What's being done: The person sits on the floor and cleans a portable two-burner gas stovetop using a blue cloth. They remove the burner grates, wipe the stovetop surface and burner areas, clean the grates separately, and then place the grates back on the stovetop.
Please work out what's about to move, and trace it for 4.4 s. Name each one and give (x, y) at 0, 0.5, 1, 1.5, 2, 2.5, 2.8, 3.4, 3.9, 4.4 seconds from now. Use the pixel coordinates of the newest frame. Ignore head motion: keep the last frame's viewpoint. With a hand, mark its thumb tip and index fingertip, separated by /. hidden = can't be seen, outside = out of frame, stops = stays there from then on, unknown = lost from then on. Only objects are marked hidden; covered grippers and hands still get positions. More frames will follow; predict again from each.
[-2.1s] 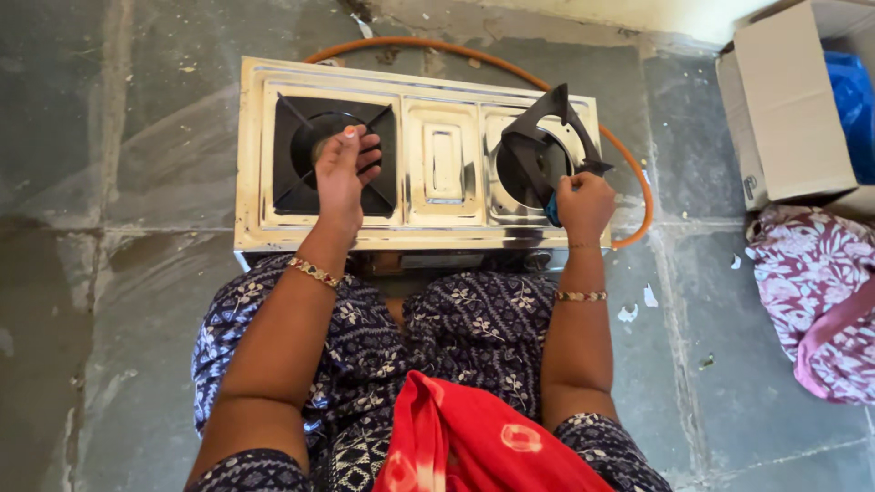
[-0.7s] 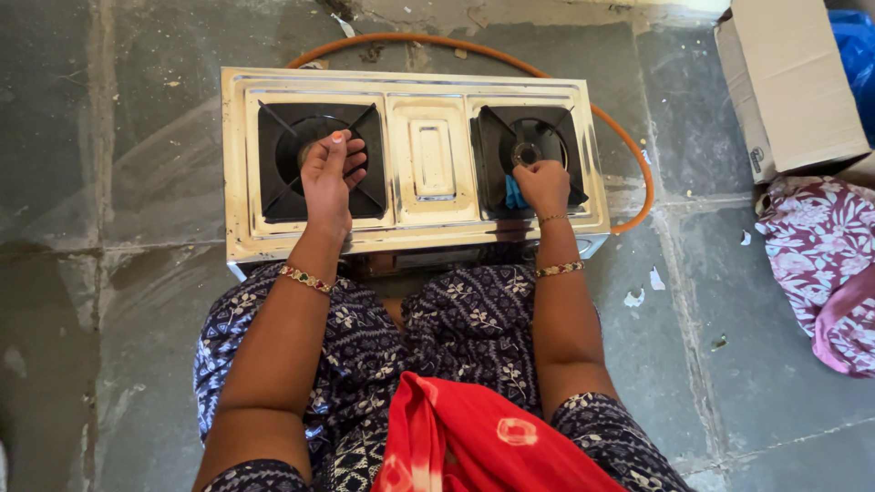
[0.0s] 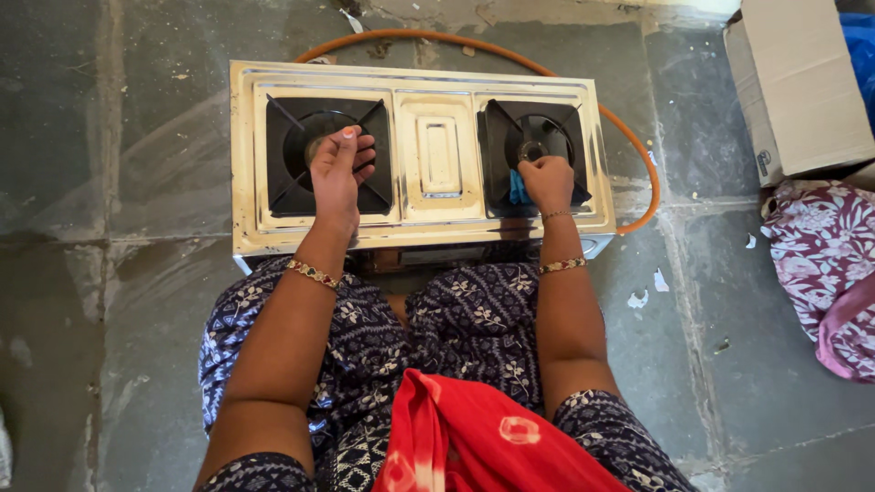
blue cloth: (517, 189) (515, 190) (591, 203) (493, 244) (461, 254) (486, 241) (466, 225) (429, 130) (427, 127) (545, 229)
left hand: (348, 134)/(358, 133) (348, 137)/(358, 135) (372, 159)/(376, 155) (393, 391)/(388, 349) (292, 292)/(286, 282) (445, 392)/(407, 346) (430, 389)/(402, 346) (235, 202)/(233, 212) (245, 179)/(253, 172) (243, 184)/(264, 191)
right hand: (524, 165)/(530, 171) (520, 164)/(527, 169) (576, 195)/(602, 196) (453, 247)/(454, 216) (470, 274)/(449, 240) (490, 251)/(483, 236) (459, 229)/(456, 215) (424, 151)/(421, 123) (418, 152)/(398, 128) (555, 251)/(531, 232)

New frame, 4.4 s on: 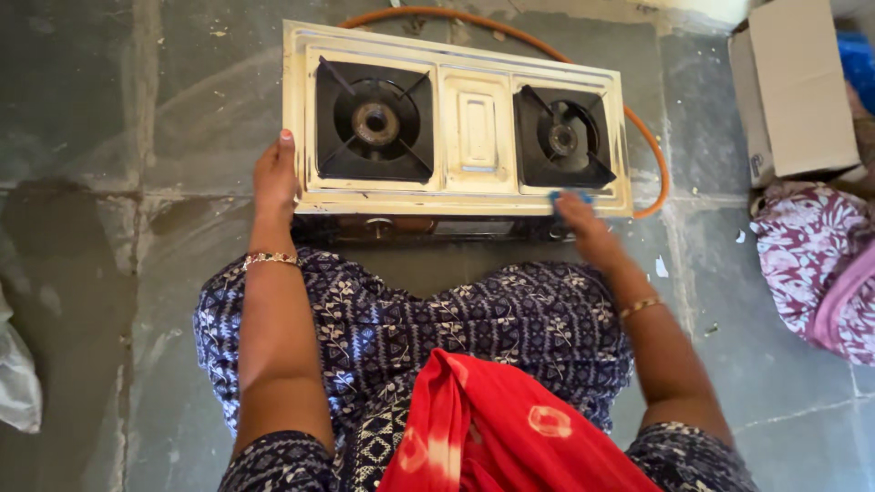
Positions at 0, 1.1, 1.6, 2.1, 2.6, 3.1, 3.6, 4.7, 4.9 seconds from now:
blue cloth: (569, 200) (428, 191) (479, 198) (453, 180) (453, 202) (446, 178) (443, 161) (266, 35) (271, 93)
black square burner grate: (375, 123) (375, 123) (370, 121) (538, 126) (541, 131) (535, 126) stops
left hand: (284, 133)/(299, 144) (329, 135)/(308, 123) (356, 129)/(345, 135) (511, 139)/(505, 136) (517, 140)/(505, 128) (445, 187)/(439, 169) (458, 189)/(442, 153) (296, 63)/(253, 23) (304, 125)/(263, 83)
right hand: (576, 221)/(555, 201) (451, 209)/(418, 195) (485, 219)/(462, 200) (450, 226)/(450, 183) (463, 218)/(444, 185) (465, 201)/(475, 157) (470, 176)/(468, 170) (461, 176)/(460, 174) (457, 173)/(454, 171)

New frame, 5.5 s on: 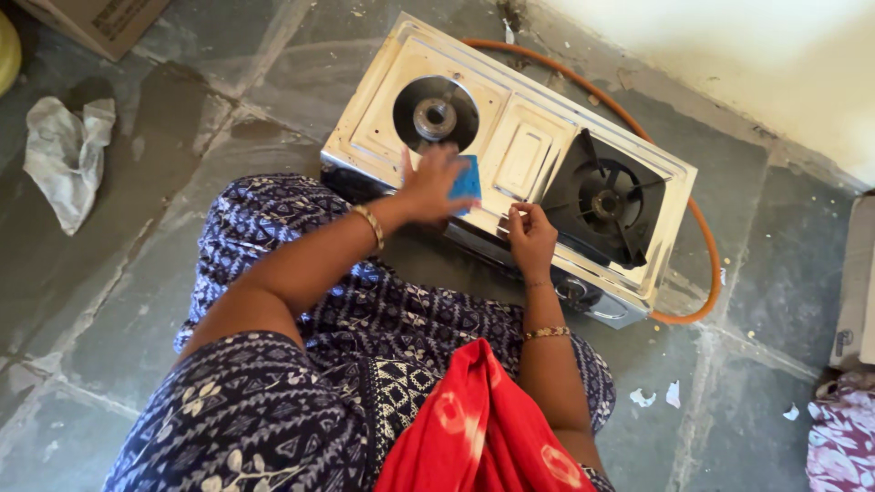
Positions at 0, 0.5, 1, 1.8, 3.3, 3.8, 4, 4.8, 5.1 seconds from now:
blue cloth: (465, 182) (443, 182) (443, 182) (445, 177) (437, 75) (441, 104) (437, 107) (463, 99) (462, 139)
round brass burner head: (435, 118) (441, 115) (576, 204) stops
left hand: (474, 205)/(462, 165) (443, 143)/(430, 96) (563, 233)/(590, 171) (477, 194)/(471, 157) (431, 84)/(432, 71) (455, 122)/(443, 99) (449, 120)/(429, 108) (467, 117)/(456, 87) (458, 157)/(464, 139)
right hand: (512, 209)/(511, 208) (510, 210)/(510, 209) (488, 232)/(500, 224) (491, 221)/(494, 221) (504, 212)/(502, 212) stops

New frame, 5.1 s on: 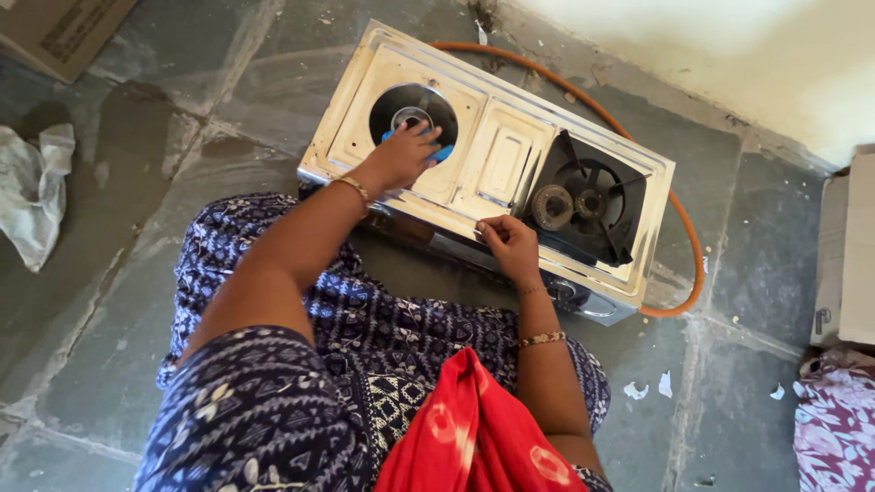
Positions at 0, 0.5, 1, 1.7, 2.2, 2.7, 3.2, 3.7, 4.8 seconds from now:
blue cloth: (435, 150) (354, 141) (376, 58) (511, 102) (478, 202) (339, 124) (383, 68) (381, 94) (475, 119)
left hand: (432, 168)/(437, 149) (356, 150)/(357, 111) (385, 72)/(376, 38) (534, 127)/(543, 96) (479, 235)/(499, 211) (353, 148)/(348, 111) (384, 89)/(409, 60) (372, 110)/(399, 75) (492, 142)/(472, 101)
right hand: (482, 225)/(482, 225) (480, 225)/(480, 224) (478, 230)/(479, 229) (477, 228)/(479, 230) (458, 253)/(464, 254) stops

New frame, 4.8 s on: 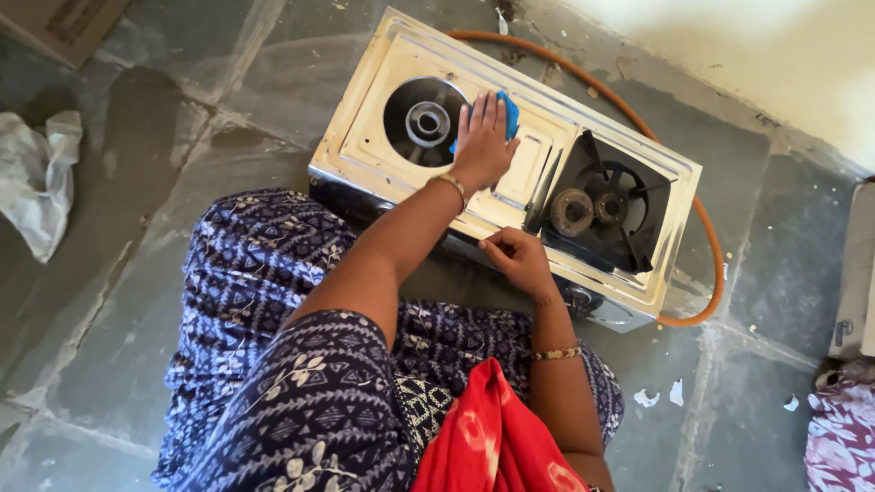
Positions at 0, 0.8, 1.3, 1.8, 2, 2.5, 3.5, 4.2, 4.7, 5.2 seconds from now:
blue cloth: (500, 116) (433, 117) (390, 117) (437, 108) (439, 121) (445, 126) (444, 137) (503, 139) (421, 55) (432, 153)
right hand: (483, 247)/(488, 248) (491, 245)/(495, 247) (492, 239)/(495, 242) (491, 237)/(494, 240) (491, 237)/(493, 239) (490, 236)/(494, 239) (491, 234)/(495, 237) (514, 231)/(509, 239) (511, 237)/(510, 241) (514, 227)/(519, 207)

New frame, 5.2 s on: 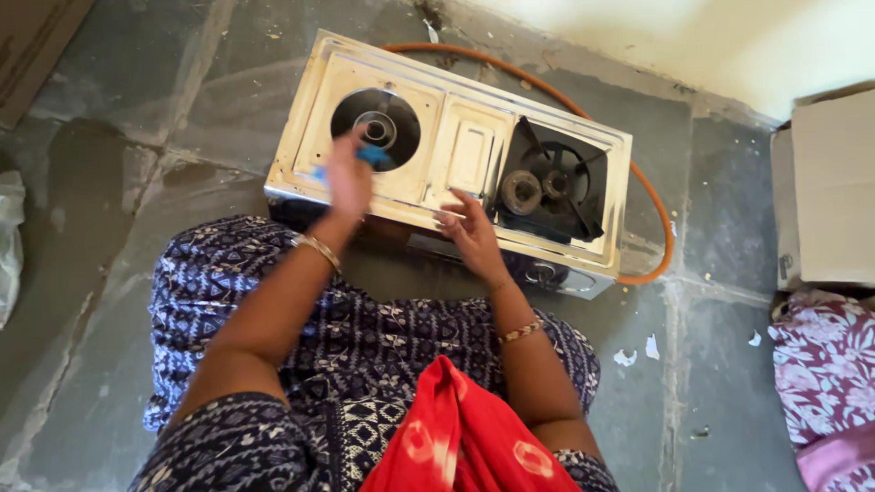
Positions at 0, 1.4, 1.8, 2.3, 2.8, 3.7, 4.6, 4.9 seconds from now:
blue cloth: (362, 159) (467, 193) (424, 213) (441, 230) (456, 237) (428, 243) (424, 242) (444, 241)
round brass burner head: (521, 191) (403, 210) (424, 240) (429, 236) (434, 225) (421, 215) (437, 229) hidden
left hand: (367, 172)/(370, 133) (386, 209)/(416, 190) (412, 220)/(436, 226) (416, 229)/(442, 215) (416, 229)/(446, 211) (395, 214)/(438, 209) (411, 213)/(449, 219) (435, 257)/(455, 247)
right hand: (452, 218)/(455, 197) (478, 188)/(473, 168) (433, 227)/(427, 221) (435, 227)/(436, 216) (450, 230)/(455, 222) (449, 256)/(432, 242) (429, 223)/(433, 203) (450, 207)/(455, 217)

